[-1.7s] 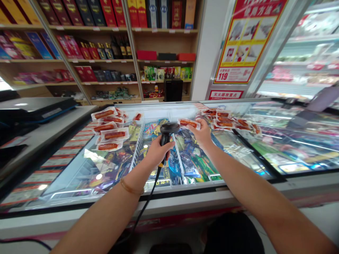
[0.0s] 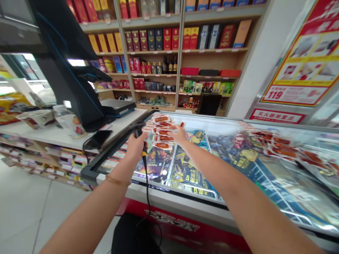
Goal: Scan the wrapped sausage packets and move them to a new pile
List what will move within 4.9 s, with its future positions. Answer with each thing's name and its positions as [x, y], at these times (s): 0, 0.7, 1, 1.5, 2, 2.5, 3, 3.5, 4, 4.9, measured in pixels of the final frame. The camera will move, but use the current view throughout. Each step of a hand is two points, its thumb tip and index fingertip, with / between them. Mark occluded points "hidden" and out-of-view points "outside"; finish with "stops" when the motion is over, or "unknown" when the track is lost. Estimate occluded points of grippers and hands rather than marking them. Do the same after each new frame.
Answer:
black corded barcode scanner: [138, 131] [207, 135] [221, 145] [223, 148] [222, 148] [230, 150] [235, 150] [237, 151] [235, 149] [140, 128]
wrapped sausage packet: hidden hidden hidden [302, 153] [247, 155] [248, 157] [257, 145] [258, 145] [257, 145] [166, 133]
left hand: [150, 134]/[144, 134] [219, 140]/[211, 140] [233, 151]/[224, 150] [233, 156]/[225, 154] [233, 157]/[225, 154] [239, 162]/[231, 159] [244, 164]/[235, 160] [245, 166]/[236, 161] [245, 163]/[235, 160] [151, 130]/[146, 131]
right hand: [168, 133]/[170, 129] [248, 144]/[247, 139] [275, 153]/[278, 149] [284, 150]/[279, 149] [239, 153]/[238, 153] [253, 162]/[250, 155] [260, 151]/[258, 142] [260, 151]/[258, 141] [259, 151]/[257, 142] [172, 135]/[172, 129]

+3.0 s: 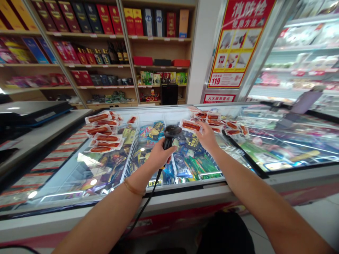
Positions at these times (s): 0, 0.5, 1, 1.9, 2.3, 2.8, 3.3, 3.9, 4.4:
black corded barcode scanner: [171, 136] [173, 137] [170, 135] [41, 139] [124, 127] [159, 134] [159, 134] [165, 134] [168, 135]
wrapped sausage packet: [191, 126] [191, 126] [191, 126] [105, 135] stops
wrapped sausage packet: hidden hidden hidden hidden hidden [211, 128] [194, 134] [190, 126] [189, 124]
left hand: [178, 147]/[173, 145] [179, 148]/[173, 146] [178, 146]/[172, 145] [62, 137]/[58, 139] [135, 128]/[131, 130] [169, 140]/[164, 139] [167, 141]/[163, 140] [173, 144]/[168, 142] [175, 148]/[170, 146]
right hand: [196, 131]/[195, 123] [196, 130]/[194, 123] [195, 131]/[194, 123] [116, 135]/[115, 129] [176, 129]/[173, 126] [203, 130]/[204, 128] [198, 129]/[199, 126] [191, 129]/[192, 124] [190, 128]/[191, 123]

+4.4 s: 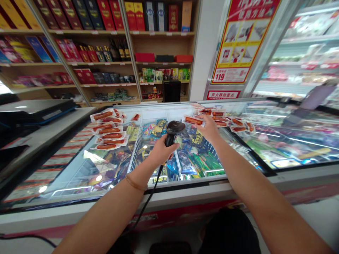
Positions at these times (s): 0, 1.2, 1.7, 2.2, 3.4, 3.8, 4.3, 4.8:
black corded barcode scanner: [173, 132] [36, 139] [118, 124] [166, 127] [171, 130] [175, 130] [168, 130] [81, 125]
wrapped sausage packet: [194, 121] [108, 126] [107, 128] [107, 128] [107, 128] [107, 128] [107, 128] hidden
wrapped sausage packet: hidden hidden hidden [216, 119] [190, 126] [190, 122] [187, 123] [118, 115]
left hand: [181, 144]/[175, 142] [55, 135]/[54, 140] [129, 124]/[125, 129] [176, 130]/[171, 133] [180, 136]/[175, 138] [182, 139]/[177, 140] [177, 132]/[171, 137] [95, 123]/[94, 130]
right hand: [195, 125]/[196, 120] [117, 128]/[114, 122] [163, 124]/[161, 120] [212, 127]/[209, 123] [192, 128]/[192, 124] [192, 127]/[191, 121] [190, 127]/[189, 121] [128, 119]/[126, 113]

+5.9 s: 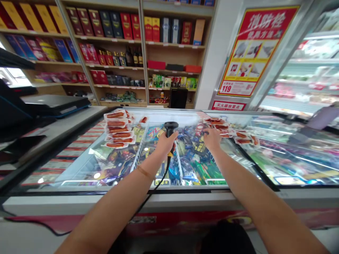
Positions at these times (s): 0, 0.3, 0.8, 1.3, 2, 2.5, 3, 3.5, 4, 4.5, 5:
black corded barcode scanner: [171, 130] [175, 136] [174, 137] [176, 136] [179, 136] [172, 133] [91, 119] [99, 120] [170, 130] [171, 134] [172, 135]
wrapped sausage packet: hidden [221, 134] [197, 136] [196, 138] [195, 129] [192, 131] [130, 112] [116, 122] stops
left hand: [179, 132]/[174, 137] [182, 140]/[178, 144] [183, 141]/[177, 144] [184, 142]/[178, 144] [186, 146]/[180, 146] [181, 139]/[174, 141] [107, 121]/[102, 125] [113, 122]/[109, 126] [179, 134]/[173, 136] [180, 141]/[174, 142] [181, 143]/[174, 143]
right hand: [205, 134]/[203, 131] [216, 137]/[216, 136] [197, 138]/[196, 138] [200, 140]/[199, 135] [198, 133]/[198, 127] [196, 135]/[195, 129] [140, 115]/[140, 110] [137, 120]/[138, 114] [210, 133]/[211, 127] unknown

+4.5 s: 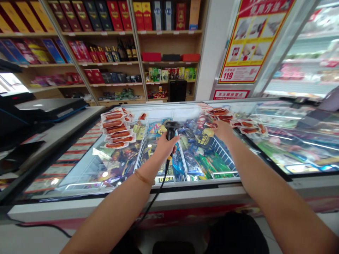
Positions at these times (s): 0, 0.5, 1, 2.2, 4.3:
wrapped sausage packet: hidden [199, 129] [199, 119] [196, 121] [115, 128]

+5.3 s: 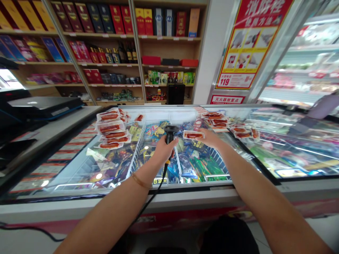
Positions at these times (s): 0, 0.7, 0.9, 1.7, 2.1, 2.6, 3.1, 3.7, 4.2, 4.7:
black corded barcode scanner: [171, 133] [176, 133] [177, 133] [167, 129] [87, 122] [54, 133] [150, 124] [173, 132] [166, 131] [166, 131]
wrapped sausage packet: [194, 135] [196, 126] [196, 125] [193, 128] [138, 112] [108, 121] stops
wrapped sausage packet: hidden hidden hidden hidden hidden hidden hidden [212, 119] [181, 130] [186, 128]
left hand: [180, 139]/[174, 141] [183, 143]/[178, 143] [184, 144]/[178, 144] [176, 135]/[171, 136] [101, 123]/[99, 128] [71, 131]/[70, 136] [160, 126]/[155, 130] [181, 139]/[175, 141] [175, 135]/[170, 138] [175, 136]/[169, 138]
right hand: [197, 138]/[197, 132] [199, 129]/[199, 122] [199, 129]/[199, 121] [197, 131]/[197, 125] [147, 117]/[146, 109] [119, 121]/[117, 115] [190, 124]/[190, 119] [204, 124]/[202, 121] [179, 131]/[179, 130] [187, 131]/[187, 126]

